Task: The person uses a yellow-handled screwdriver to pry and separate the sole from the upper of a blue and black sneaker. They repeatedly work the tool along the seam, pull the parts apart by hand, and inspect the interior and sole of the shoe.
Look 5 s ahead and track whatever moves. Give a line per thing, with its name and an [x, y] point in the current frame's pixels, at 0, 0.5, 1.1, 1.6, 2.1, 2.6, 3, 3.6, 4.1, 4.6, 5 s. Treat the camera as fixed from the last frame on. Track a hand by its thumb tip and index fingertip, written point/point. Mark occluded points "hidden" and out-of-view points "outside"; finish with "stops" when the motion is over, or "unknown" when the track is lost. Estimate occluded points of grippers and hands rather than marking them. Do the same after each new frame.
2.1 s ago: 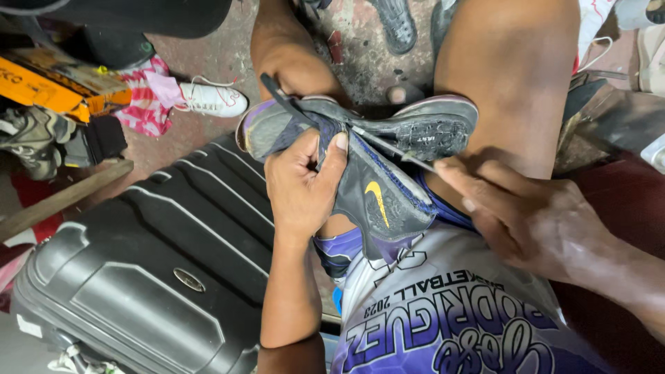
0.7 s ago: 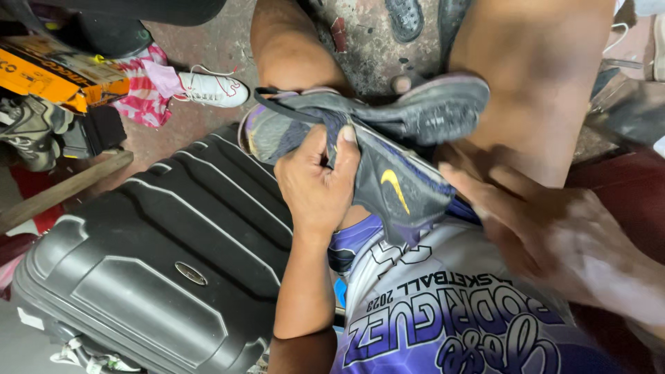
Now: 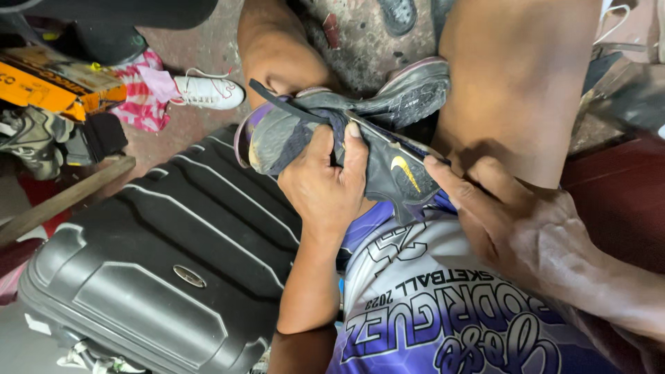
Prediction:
blue and black sneaker with loose sole: [359, 140] [351, 138] [354, 142] [349, 142] [345, 145] [342, 145] [341, 145] [342, 157] [338, 172] [348, 179] [367, 206]
yellow-handled screwdriver: [421, 153] [401, 164] [421, 154] [415, 151] [420, 153] [423, 151] [420, 148] [423, 161] [342, 88] [363, 125] [417, 213]
left hand: [353, 125]/[339, 148] [352, 130]/[338, 156] [348, 130]/[332, 156] [349, 129]/[335, 152] [342, 131]/[328, 157] [343, 134]/[326, 159] [348, 138]/[328, 163] [340, 148]/[312, 172] [325, 158]/[309, 173] [327, 159]/[305, 177] [255, 197]/[243, 162]
right hand: [457, 220]/[437, 166] [449, 220]/[416, 164] [463, 200]/[439, 154] [459, 199]/[430, 153] [464, 191]/[435, 148] [474, 187]/[439, 141] [470, 179]/[430, 145] [452, 179]/[420, 151] [384, 136]/[387, 98] [379, 153]/[399, 130] [409, 193]/[436, 194]

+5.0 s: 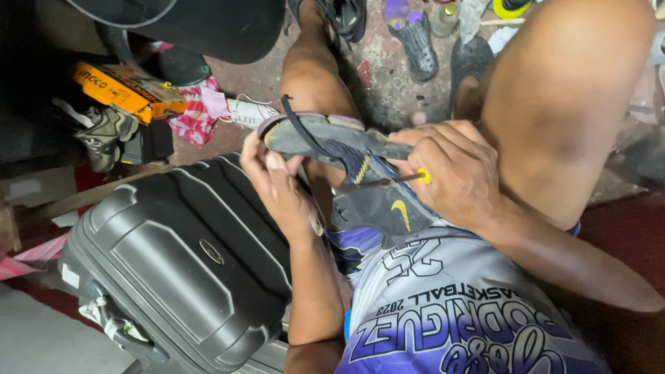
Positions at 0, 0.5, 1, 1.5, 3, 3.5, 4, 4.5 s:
blue and black sneaker with loose sole: [359, 171] [363, 187] [428, 104] [368, 94] [397, 122] [390, 127] [391, 107] [390, 100]
yellow-handled screwdriver: [400, 179] [426, 142] [452, 169] [443, 144] hidden hidden hidden hidden
left hand: [267, 154]/[263, 132] [255, 105]/[292, 95] [391, 144]/[391, 109] [378, 114]/[337, 87] [294, 71]/[280, 36] [379, 54]/[351, 43] outside/[364, 26] outside/[354, 5]
right hand: [394, 163]/[415, 160] [401, 169]/[415, 157] [450, 99]/[432, 105] [450, 105]/[438, 99] [411, 184]/[396, 156] [374, 190]/[374, 181] [392, 138]/[377, 131] [417, 137]/[396, 128]

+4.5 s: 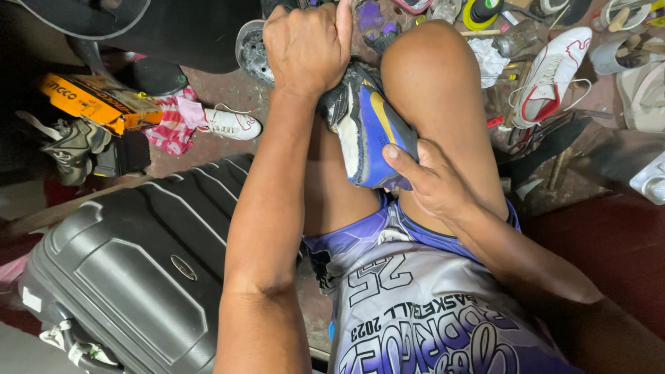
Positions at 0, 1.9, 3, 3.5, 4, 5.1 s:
blue and black sneaker with loose sole: [364, 116] [373, 121] [354, 146] [367, 129] [371, 127] [351, 141]
left hand: outside/[332, 29] [369, 15]/[344, 32] [295, 91]/[306, 102] [328, 27]/[321, 59] [335, 15]/[322, 48] [299, 87]/[285, 87]
right hand: [389, 152]/[370, 143] [384, 139]/[371, 137] [334, 211]/[334, 170] [373, 169]/[366, 141] [382, 167]/[376, 164] [420, 168]/[384, 164]

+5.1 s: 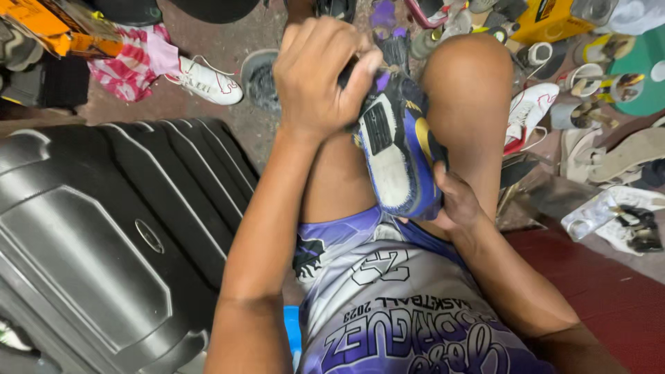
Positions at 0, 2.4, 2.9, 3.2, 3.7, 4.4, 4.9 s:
blue and black sneaker with loose sole: [393, 130] [393, 100] [394, 91] [381, 103] [398, 104] [394, 119] [406, 132]
left hand: [380, 57]/[360, 54] outside outside/[329, 17] outside/[330, 15] unknown
right hand: [442, 171]/[400, 162] [447, 141]/[410, 120] [436, 119]/[389, 113] [406, 143]/[382, 126] [423, 147]/[407, 132] [398, 178]/[394, 150] [392, 187]/[390, 154]

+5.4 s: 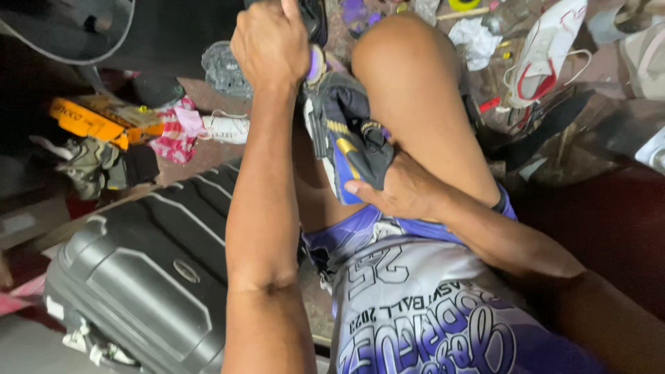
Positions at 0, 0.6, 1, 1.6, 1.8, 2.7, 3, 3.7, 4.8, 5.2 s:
blue and black sneaker with loose sole: [343, 130] [387, 109] [445, 21] [470, 15] [484, 17] [489, 20] [417, 83] [352, 207] [344, 219] [344, 219]
left hand: outside/[287, 17] [150, 205]/[171, 175] [239, 193]/[253, 181] [218, 170]/[236, 142] [220, 147]/[240, 113] [279, 107]/[281, 102] [239, 94]/[242, 85] [187, 80]/[227, 61] [198, 90]/[234, 65] [201, 87]/[238, 67]
right hand: [353, 188]/[356, 167] [437, 110]/[407, 101] [528, 28]/[504, 22] [565, 28]/[538, 24] [580, 35]/[551, 31] [565, 48]/[540, 52] [483, 145]/[479, 133] [379, 212]/[396, 208] [260, 205]/[230, 184] [279, 217]/[247, 189]

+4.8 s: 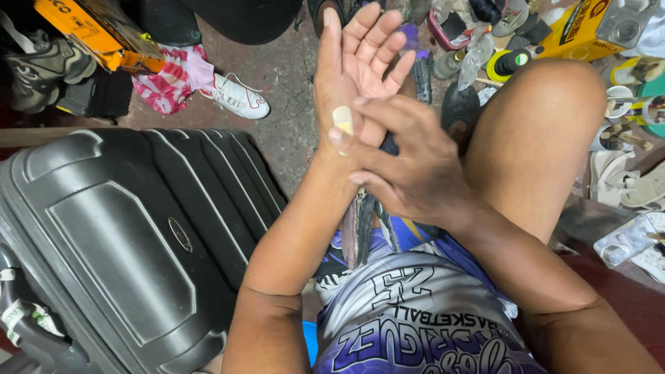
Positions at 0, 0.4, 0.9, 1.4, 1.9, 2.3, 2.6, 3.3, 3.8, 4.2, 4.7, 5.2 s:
blue and black sneaker with loose sole: [382, 216] [382, 216] [382, 216] [382, 216] [370, 179] [387, 168] [394, 164] [449, 175] [436, 130] [441, 151] [430, 141] [424, 149]
left hand: [322, 22]/[372, 13] [332, 21]/[382, 17] [339, 16]/[389, 10] [346, 24]/[394, 19] [362, 133]/[337, 73] [369, 192]/[360, 114] [398, 173]/[382, 86] [450, 182]/[455, 87] [422, 78]/[433, 89] [452, 109]/[439, 99] [417, 71]/[426, 77] [408, 63]/[407, 101]
right hand: [352, 176]/[340, 142] [371, 197]/[358, 154] [388, 162]/[405, 130] [385, 166]/[404, 133] [374, 214]/[399, 105] [408, 185]/[411, 89] [403, 179]/[435, 79] [459, 169]/[455, 112] [462, 145]/[466, 85] [444, 128]/[431, 116] [428, 147]/[432, 120] [427, 156]/[428, 119]

